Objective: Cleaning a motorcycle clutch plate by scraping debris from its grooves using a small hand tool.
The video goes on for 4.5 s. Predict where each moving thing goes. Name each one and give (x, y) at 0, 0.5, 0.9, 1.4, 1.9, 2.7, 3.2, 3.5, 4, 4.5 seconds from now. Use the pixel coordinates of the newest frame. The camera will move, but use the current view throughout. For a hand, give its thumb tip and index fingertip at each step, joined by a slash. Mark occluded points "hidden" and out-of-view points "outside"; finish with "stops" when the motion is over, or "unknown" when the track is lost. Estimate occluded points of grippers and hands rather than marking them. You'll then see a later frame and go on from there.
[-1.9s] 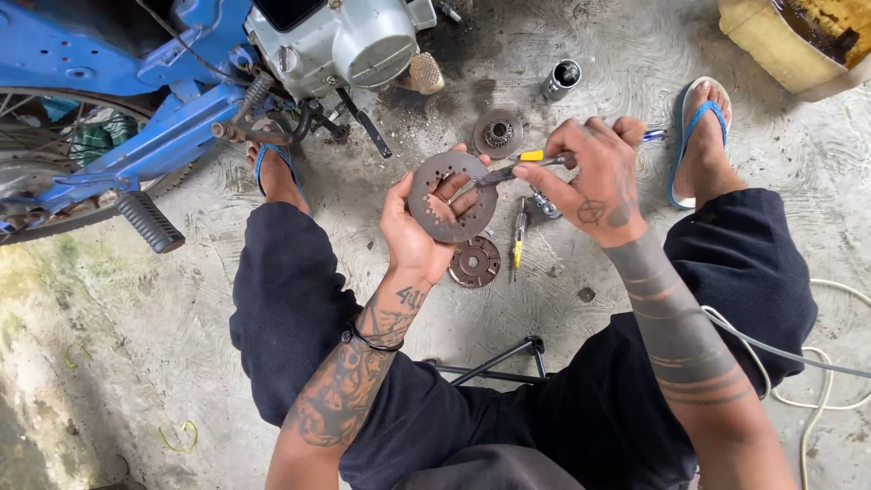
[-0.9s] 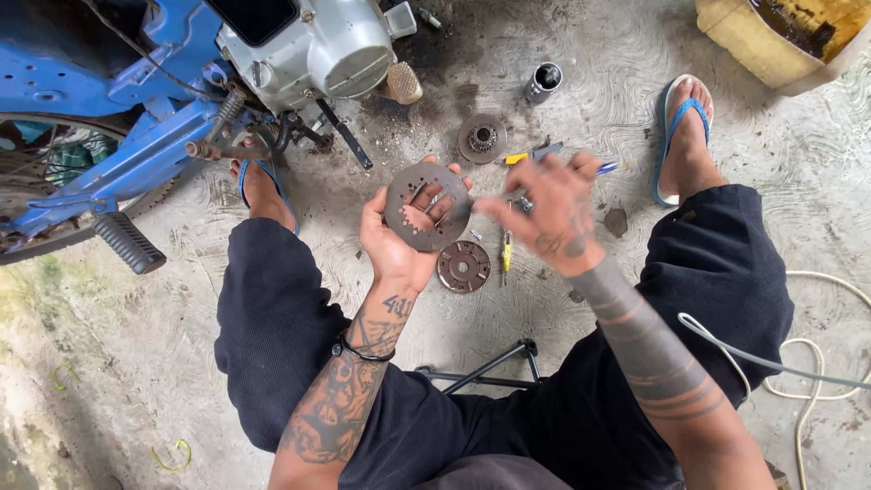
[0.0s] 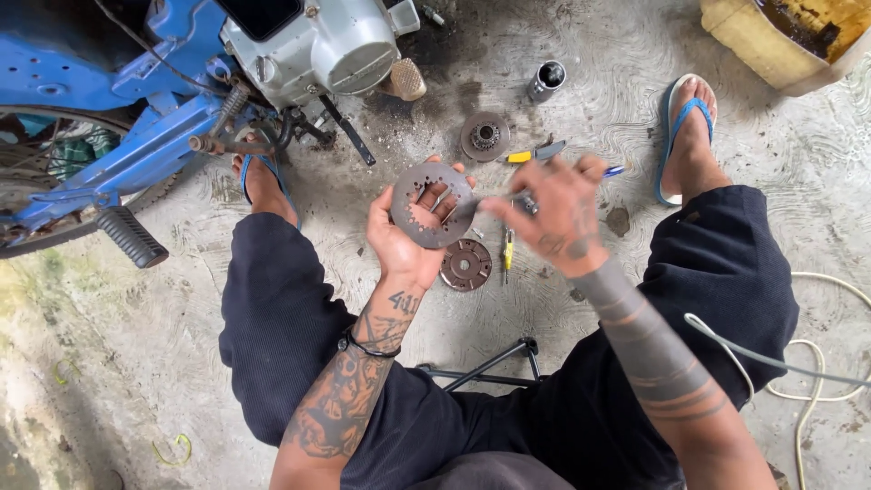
toothed metal clutch plate ring: (433, 206) (431, 204) (429, 201) (437, 206) (431, 205) (441, 208) (466, 224) (467, 227) (469, 229) (475, 232)
thin scraper tool with blue handle: (528, 195) (510, 209) (502, 215) (535, 188) (510, 210) (496, 220) (518, 193) (519, 191) (497, 208) (525, 186)
left hand: (388, 184)/(430, 153) (387, 184)/(430, 152) (383, 185)/(423, 153) (391, 186)/(430, 154) (386, 190)/(427, 158) (397, 191)/(433, 164) (426, 200)/(469, 179) (430, 200)/(473, 179) (433, 202)/(475, 185) (440, 202)/(475, 193)
right hand: (475, 194)/(515, 192) (457, 213)/(499, 205) (451, 226)/(491, 214) (491, 192)/(530, 184) (459, 215)/(499, 208) (451, 233)/(486, 221) (465, 187)/(500, 186) (470, 188)/(506, 182) (449, 221)/(485, 207) (476, 189)/(513, 181)

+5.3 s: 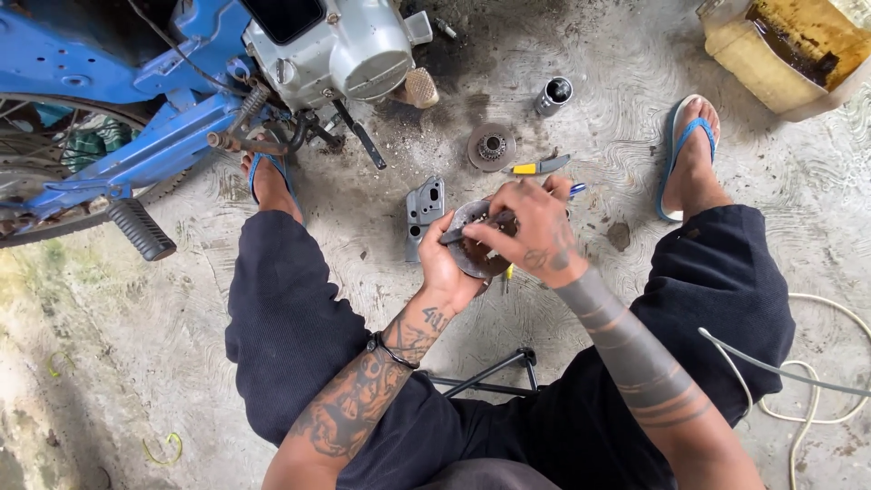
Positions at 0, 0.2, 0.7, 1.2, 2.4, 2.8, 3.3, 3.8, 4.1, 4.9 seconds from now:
thin scraper tool with blue handle: (505, 216) (527, 200) (523, 207) (518, 211) (540, 187) (535, 202) (507, 221) (536, 194) (540, 193) (512, 214)
right hand: (454, 231)/(491, 217) (479, 208)/(516, 194) (474, 216)/(511, 200) (470, 223)/(508, 209) (496, 195)/(536, 182) (489, 209)/(524, 195) (462, 237)/(497, 222) (488, 201)/(527, 193) (497, 203)/(533, 188) (473, 226)/(510, 211)

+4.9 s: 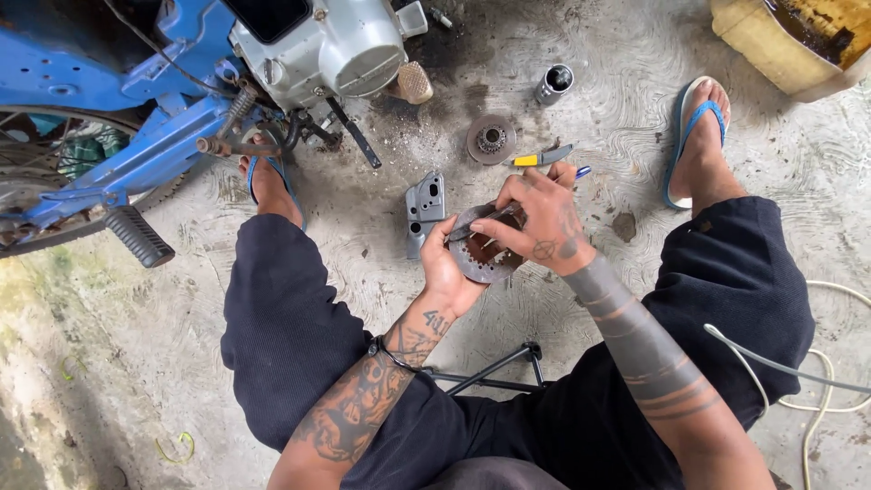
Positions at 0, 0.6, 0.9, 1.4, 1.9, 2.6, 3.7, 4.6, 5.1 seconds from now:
thin scraper tool with blue handle: (510, 210) (517, 204) (521, 204) (517, 208) (531, 192) (522, 205) (528, 214) (510, 224) (539, 199)
right hand: (471, 223)/(509, 206) (471, 224)/(507, 205) (470, 220)/(509, 205) (468, 230)/(506, 211) (487, 205)/(526, 190) (476, 221)/(514, 203) (476, 229)/(517, 209) (472, 247)/(506, 223) (493, 207)/(530, 198)

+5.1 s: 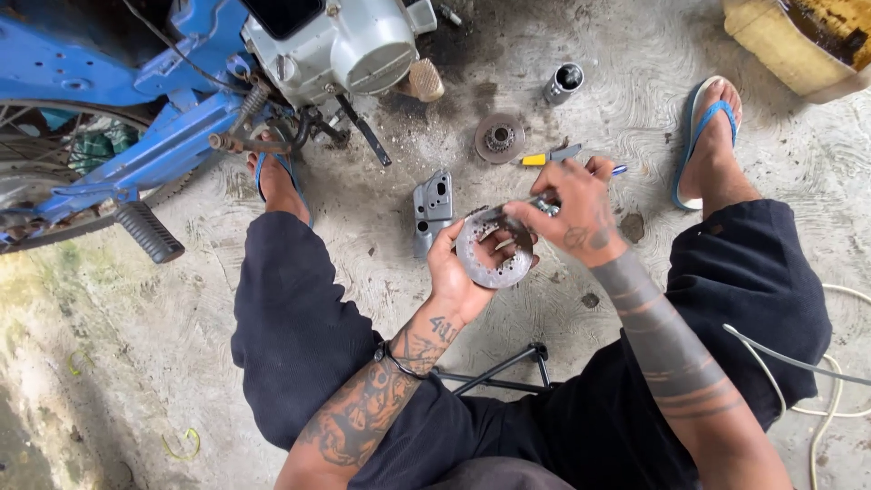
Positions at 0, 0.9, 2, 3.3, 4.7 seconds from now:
thin scraper tool with blue handle: (544, 199) (540, 202) (519, 223) (519, 229) (536, 211)
right hand: (498, 207)/(535, 198) (493, 210)/(532, 197) (478, 248)/(510, 225) (476, 254)/(510, 231) (491, 222)/(527, 209)

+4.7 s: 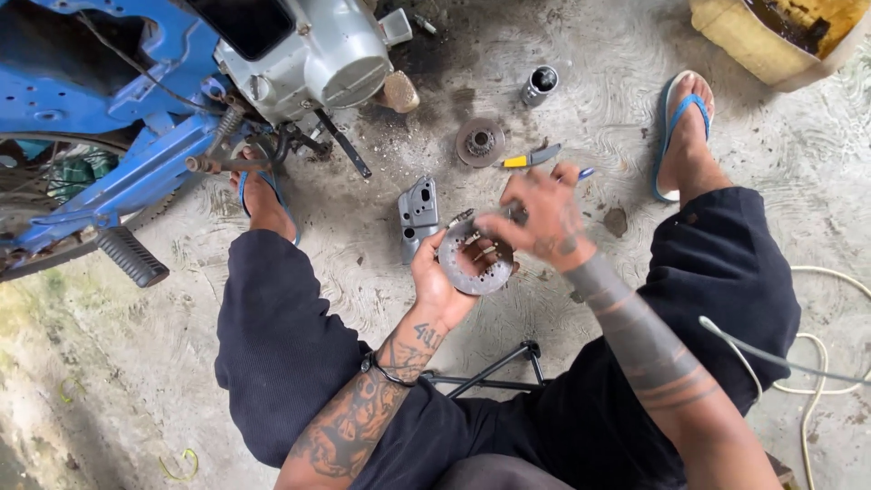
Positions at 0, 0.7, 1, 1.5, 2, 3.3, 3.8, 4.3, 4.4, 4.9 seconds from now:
toothed metal clutch plate ring: (476, 256) (466, 246) (464, 246) (463, 250) (468, 251) (419, 219) (412, 223) (425, 232) (415, 232) (401, 233)
thin scraper tool with blue handle: (516, 208) (515, 197) (515, 195) (504, 215) (506, 213) (514, 230) (497, 227) (434, 265) (432, 263) (444, 242)
left hand: (440, 226)/(470, 226) (427, 220)/(459, 210) (426, 221)/(458, 211) (423, 225)/(467, 205) (435, 225)/(476, 209) (373, 206)/(415, 169) (371, 224)/(396, 178) (402, 243)/(399, 192) (389, 244)/(391, 190) (376, 244)/(375, 191)
right hand: (471, 222)/(507, 207) (470, 212)/(504, 192) (469, 211)/(504, 191) (453, 235)/(490, 215) (453, 236)/(493, 216) (462, 250)/(499, 229) (459, 234)/(489, 228) (443, 256)/(455, 269) (441, 257)/(453, 269) (454, 235)/(468, 250)

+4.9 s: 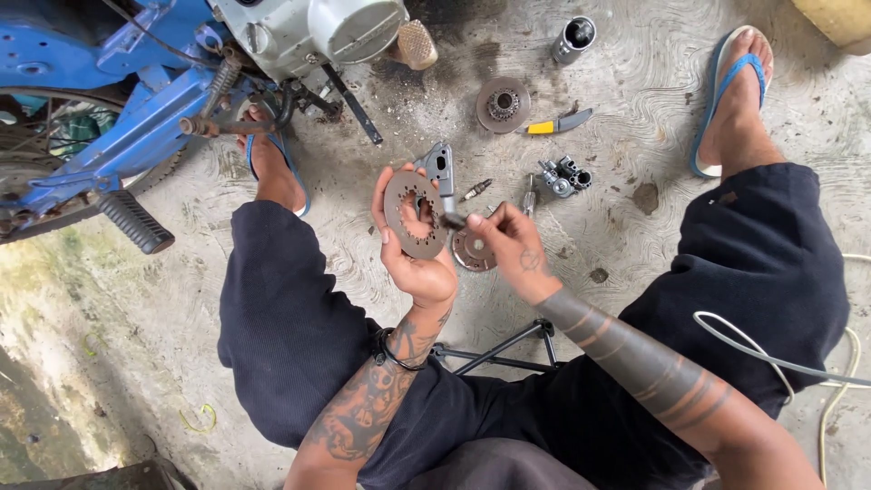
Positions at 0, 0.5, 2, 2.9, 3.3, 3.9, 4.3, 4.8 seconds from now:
toothed metal clutch plate ring: (415, 215) (422, 212) (452, 221) (465, 231) (472, 231) (474, 239) (479, 237) (483, 238)
thin scraper tool with blue handle: (460, 222) (452, 250) (529, 212) (535, 203) (548, 192) (571, 162) (559, 176) (566, 171)
left hand: (387, 227)/(388, 168) (384, 221)/(396, 165) (410, 212)/(445, 169) (421, 215)/(463, 178) (428, 213)/(473, 178) (430, 220)/(480, 186) (437, 220)/(484, 183) (442, 218)/(483, 192)
right hand: (472, 215)/(486, 231) (448, 246)/(470, 250) (481, 230)/(517, 210) (491, 224)/(528, 201) (505, 207)/(544, 186) (525, 172)/(566, 158) (513, 188)/(552, 173) (514, 184)/(555, 172)

